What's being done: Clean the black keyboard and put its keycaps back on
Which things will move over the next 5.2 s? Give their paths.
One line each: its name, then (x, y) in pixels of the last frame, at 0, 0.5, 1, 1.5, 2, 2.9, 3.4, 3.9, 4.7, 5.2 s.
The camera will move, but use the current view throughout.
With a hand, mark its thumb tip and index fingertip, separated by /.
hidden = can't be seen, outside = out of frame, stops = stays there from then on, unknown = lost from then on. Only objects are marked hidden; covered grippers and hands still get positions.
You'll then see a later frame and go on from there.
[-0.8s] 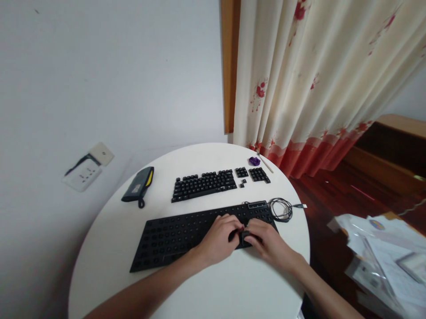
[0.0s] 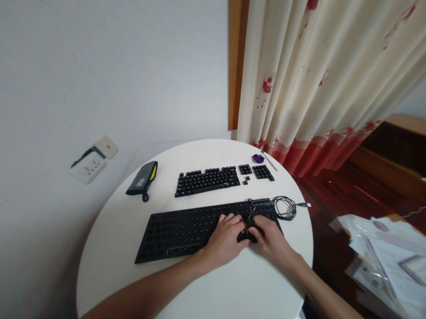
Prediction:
black-handled wire keycap puller: (251, 222) (255, 219) (259, 219) (264, 218) (264, 218) (267, 217) (263, 222) (255, 233) (262, 219) (265, 220)
small black keycap: hidden (248, 230) (253, 231) (251, 189) (249, 182) stops
left hand: (249, 242)/(245, 237) (249, 236)/(249, 228) (251, 237)/(256, 234) (255, 191)/(253, 190) (254, 189)/(251, 179) (252, 183)/(247, 173) (251, 221)/(257, 223) (254, 243)/(254, 238) (256, 237)/(255, 232) (257, 234)/(258, 231)
right hand: (248, 227)/(249, 234) (253, 224)/(250, 228) (256, 225)/(253, 229) (262, 220)/(258, 226) (263, 221)/(258, 226) (267, 219)/(262, 221) (262, 224)/(257, 227) (257, 233)/(257, 240) (260, 223)/(258, 229) (263, 224)/(261, 229)

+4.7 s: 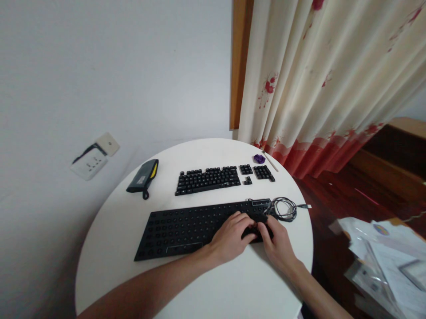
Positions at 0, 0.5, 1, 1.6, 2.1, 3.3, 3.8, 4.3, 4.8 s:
black-handled wire keycap puller: (262, 220) (265, 220) (269, 220) (274, 219) (273, 221) (275, 222) (281, 216) stops
small black keycap: hidden hidden (261, 234) (253, 182) stops
wide black keycap: hidden hidden hidden hidden hidden (264, 233) (266, 233) (264, 234) (261, 180)
left hand: (255, 237)/(255, 233) (257, 234)/(258, 232) (260, 236)/(262, 234) (259, 185)/(257, 183) (258, 181)/(254, 181) (268, 241)/(267, 232) (270, 238)/(267, 236) (272, 238)/(273, 235) (266, 183)/(264, 180)
right hand: (260, 223)/(258, 229) (263, 225)/(261, 229) (267, 220)/(266, 232) (273, 219)/(268, 227) (271, 220)/(268, 228) (275, 223)/(273, 231) (281, 217)/(278, 221) stops

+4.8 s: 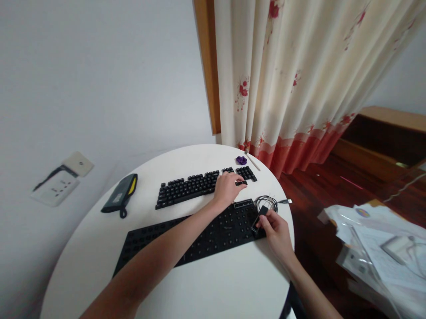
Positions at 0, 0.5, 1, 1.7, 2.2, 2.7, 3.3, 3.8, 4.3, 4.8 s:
black-handled wire keycap puller: (262, 214) (261, 214) (261, 214) (265, 216) (256, 228) (258, 217) (263, 216) (264, 217) (275, 211) (276, 211)
small black keycap: hidden hidden hidden hidden hidden hidden hidden (258, 232) (254, 208) (250, 182)
left hand: (246, 185)/(244, 182) (251, 180)/(245, 182) (250, 181)/(244, 175) (244, 203)/(247, 203) (258, 239)/(258, 233) (258, 236)/(256, 234) (259, 233)/(258, 228) (261, 235)/(260, 231) (261, 212)/(260, 208) (257, 184)/(253, 183)
right hand: (260, 215)/(261, 223) (259, 215)/(260, 224) (260, 215)/(260, 224) (265, 218)/(262, 222) (260, 231)/(257, 237) (258, 220)/(260, 230) (261, 220)/(262, 227) (263, 222)/(263, 231) (272, 214)/(269, 224) (273, 214)/(268, 225)

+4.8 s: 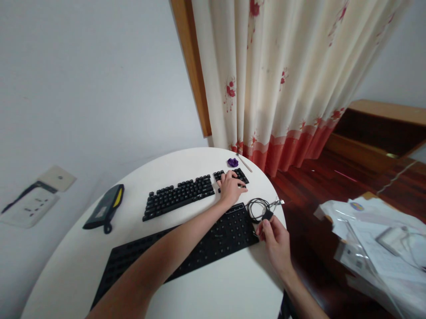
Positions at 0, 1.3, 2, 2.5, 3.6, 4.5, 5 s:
black and yellow handheld vacuum: (105, 207) (105, 207) (105, 207) (105, 207) (104, 204) (97, 207) (180, 221)
black-handled wire keycap puller: (267, 216) (264, 217) (265, 216) (264, 176) (254, 173) stops
left hand: (249, 187)/(246, 186) (238, 188)/(238, 185) (229, 178)/(230, 175) (156, 204)/(161, 202) (89, 216)/(94, 208) (84, 215)/(82, 205) (160, 241)/(159, 213)
right hand: (264, 219)/(260, 231) (261, 222)/(259, 233) (261, 221)/(259, 230) (263, 183)/(262, 185) (261, 163)/(263, 166) (206, 195)/(209, 194) (171, 231)/(177, 207)

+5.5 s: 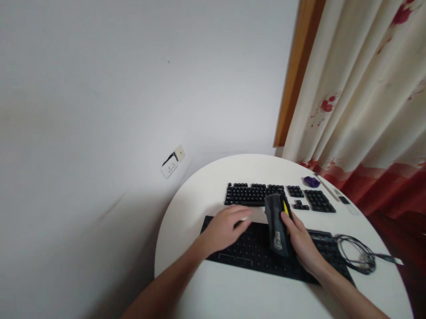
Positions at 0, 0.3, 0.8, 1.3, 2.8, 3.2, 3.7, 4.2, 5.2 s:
black and yellow handheld vacuum: (279, 224) (275, 228) (274, 234) (277, 241) (233, 251) (241, 256) (231, 254) (261, 258) (261, 249)
left hand: (248, 221)/(256, 213) (201, 220)/(205, 207) (210, 267)/(209, 223) (213, 301)/(211, 234) (214, 303)/(213, 231) (215, 300)/(211, 230) (214, 300)/(216, 234) (213, 296)/(213, 231) unknown
right hand: (282, 212)/(277, 204) (277, 216)/(274, 207) (274, 228)/(271, 211) (275, 237)/(266, 216) (221, 256)/(211, 248) (232, 251)/(226, 250) (220, 249)/(213, 244) (253, 254)/(245, 251) (251, 244)/(244, 241)

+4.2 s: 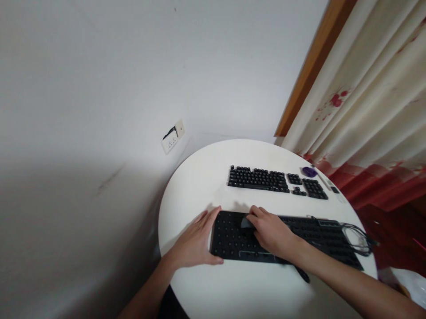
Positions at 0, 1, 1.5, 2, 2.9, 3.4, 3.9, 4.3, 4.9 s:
black and yellow handheld vacuum: (264, 233) (264, 226) (256, 224) (274, 231) (292, 234) (284, 230) (301, 230) (326, 231) (333, 235)
right hand: (259, 229)/(250, 227) (257, 221)/(249, 218) (249, 221)/(240, 215) (268, 228)/(255, 224) (287, 231)/(270, 223) (280, 227)/(264, 218) (297, 224)/(283, 219) (321, 223)/(308, 219) (329, 227)/(314, 221)

